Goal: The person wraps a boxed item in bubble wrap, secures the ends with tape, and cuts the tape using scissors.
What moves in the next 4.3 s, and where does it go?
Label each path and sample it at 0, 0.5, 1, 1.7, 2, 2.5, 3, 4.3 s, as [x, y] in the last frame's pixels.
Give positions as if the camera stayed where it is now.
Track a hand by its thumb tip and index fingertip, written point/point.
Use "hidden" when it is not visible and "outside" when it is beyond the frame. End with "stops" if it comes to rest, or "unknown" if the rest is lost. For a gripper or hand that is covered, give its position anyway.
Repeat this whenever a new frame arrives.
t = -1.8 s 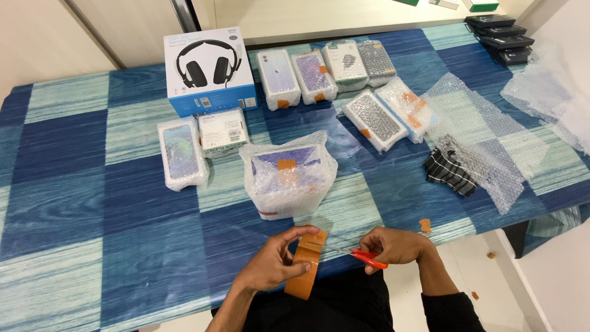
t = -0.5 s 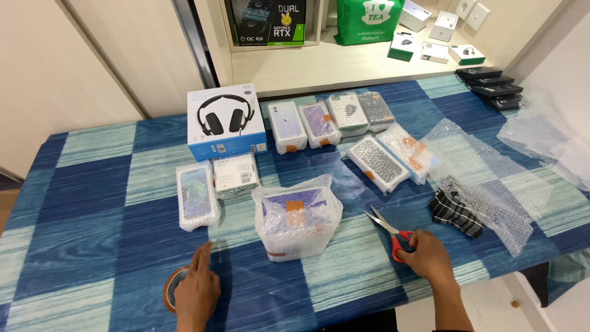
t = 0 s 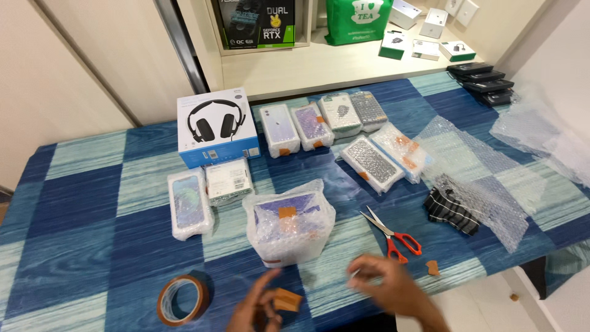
cut piece of brown tape: [287, 300] [322, 300] [360, 170] [351, 177] [346, 177] [341, 167] [323, 157] [301, 184]
left hand: [275, 311]/[270, 267] [303, 319]/[317, 278] [273, 243]/[251, 212] [289, 247]/[270, 217] [283, 230]/[271, 221] [273, 219]/[266, 226] [278, 226]/[253, 183] [282, 224]/[283, 230]
right hand: [354, 275]/[355, 272] [332, 300]/[342, 304] [323, 224]/[349, 181] [310, 231]/[343, 185] [315, 219]/[340, 186] [314, 212]/[338, 176] [307, 212]/[322, 165] [321, 213]/[306, 190]

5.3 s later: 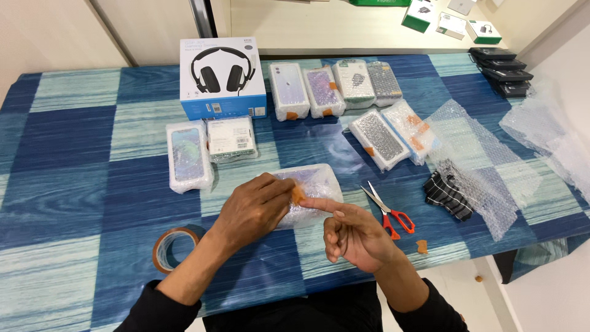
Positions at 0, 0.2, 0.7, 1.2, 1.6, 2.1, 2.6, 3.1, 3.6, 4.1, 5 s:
bubble-wrapped white and purple box: [304, 196] [305, 195] [303, 195] [299, 198] [297, 204] [294, 200] [293, 199] [295, 199] [296, 195] [299, 231] [295, 201]
cut piece of brown tape: [298, 195] [297, 192] [295, 194] [301, 183] [297, 187] [292, 192] [292, 194] [297, 195] [294, 189] [297, 245] hidden
left hand: [290, 193]/[287, 201] [289, 193]/[287, 200] [283, 195]/[278, 196] [286, 196]/[278, 198] [285, 196]/[274, 194] [285, 195]/[291, 192] [301, 215]/[286, 196] [302, 212]/[289, 210] [232, 164]/[233, 162] [266, 198]/[267, 217] [273, 196]/[258, 172]
right hand: [337, 214]/[307, 201] [338, 214]/[308, 202] [328, 213]/[331, 191] [304, 196]/[311, 196] [295, 182]/[298, 184] [302, 200]/[299, 194] [298, 218]/[290, 200] [303, 213]/[301, 202] [352, 165]/[334, 164] [334, 201]/[326, 201] [290, 255]/[320, 229]

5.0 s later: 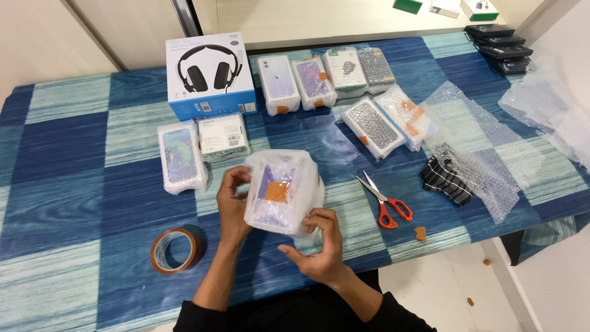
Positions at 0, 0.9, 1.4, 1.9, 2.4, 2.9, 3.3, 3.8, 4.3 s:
bubble-wrapped white and purple box: [284, 194] [291, 199] [291, 197] [289, 201] [290, 204] [291, 212] [288, 214] stops
left hand: [263, 190]/[245, 167] [273, 190]/[280, 174] [285, 233]/[276, 191] [280, 207]/[245, 170] [284, 210]/[287, 191] [281, 217]/[281, 211] [271, 214]/[280, 218] [269, 228]/[278, 218] [262, 220]/[271, 207]
right hand: [280, 247]/[308, 220] [308, 220]/[332, 183] [309, 199]/[316, 193] [306, 199]/[317, 158] [304, 200]/[302, 192] [308, 208]/[306, 208] [310, 238]/[304, 211] [315, 215]/[308, 208] [314, 206]/[299, 203]

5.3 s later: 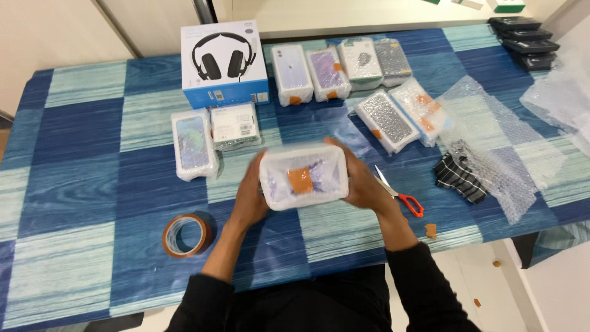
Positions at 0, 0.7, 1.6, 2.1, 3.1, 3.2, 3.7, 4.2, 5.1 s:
bubble-wrapped white and purple box: [303, 177] [302, 154] stops
roll of brown packing tape: [187, 235] [187, 235] [252, 218] [281, 224] [288, 245] [291, 245] [293, 253] [288, 255] [280, 244]
left hand: [285, 193]/[269, 152] [262, 180]/[258, 151] [263, 250]/[242, 192] [285, 258]/[279, 197] [297, 249]/[291, 218] [299, 251]/[296, 224] [303, 252]/[305, 224] [295, 256]/[300, 227] [287, 250]/[288, 212]
right hand: [318, 195]/[325, 144] [339, 172]/[331, 142] [290, 218]/[284, 197] [294, 210]/[287, 199] [304, 208]/[303, 208] [304, 207]/[305, 207] [307, 214]/[307, 213] [333, 204]/[330, 189] [390, 206]/[408, 200]

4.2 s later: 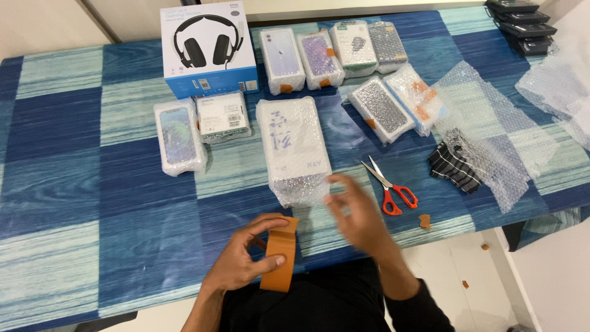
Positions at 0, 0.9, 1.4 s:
roll of brown packing tape: [278, 258] [272, 246] [272, 247]
red-handled scissors: [388, 185] [386, 180] [382, 244]
left hand: [286, 257]/[291, 226] [278, 251]/[279, 211] [279, 252]/[284, 212]
right hand: [326, 202]/[322, 185] [383, 199]/[401, 191] [375, 242]/[364, 232]

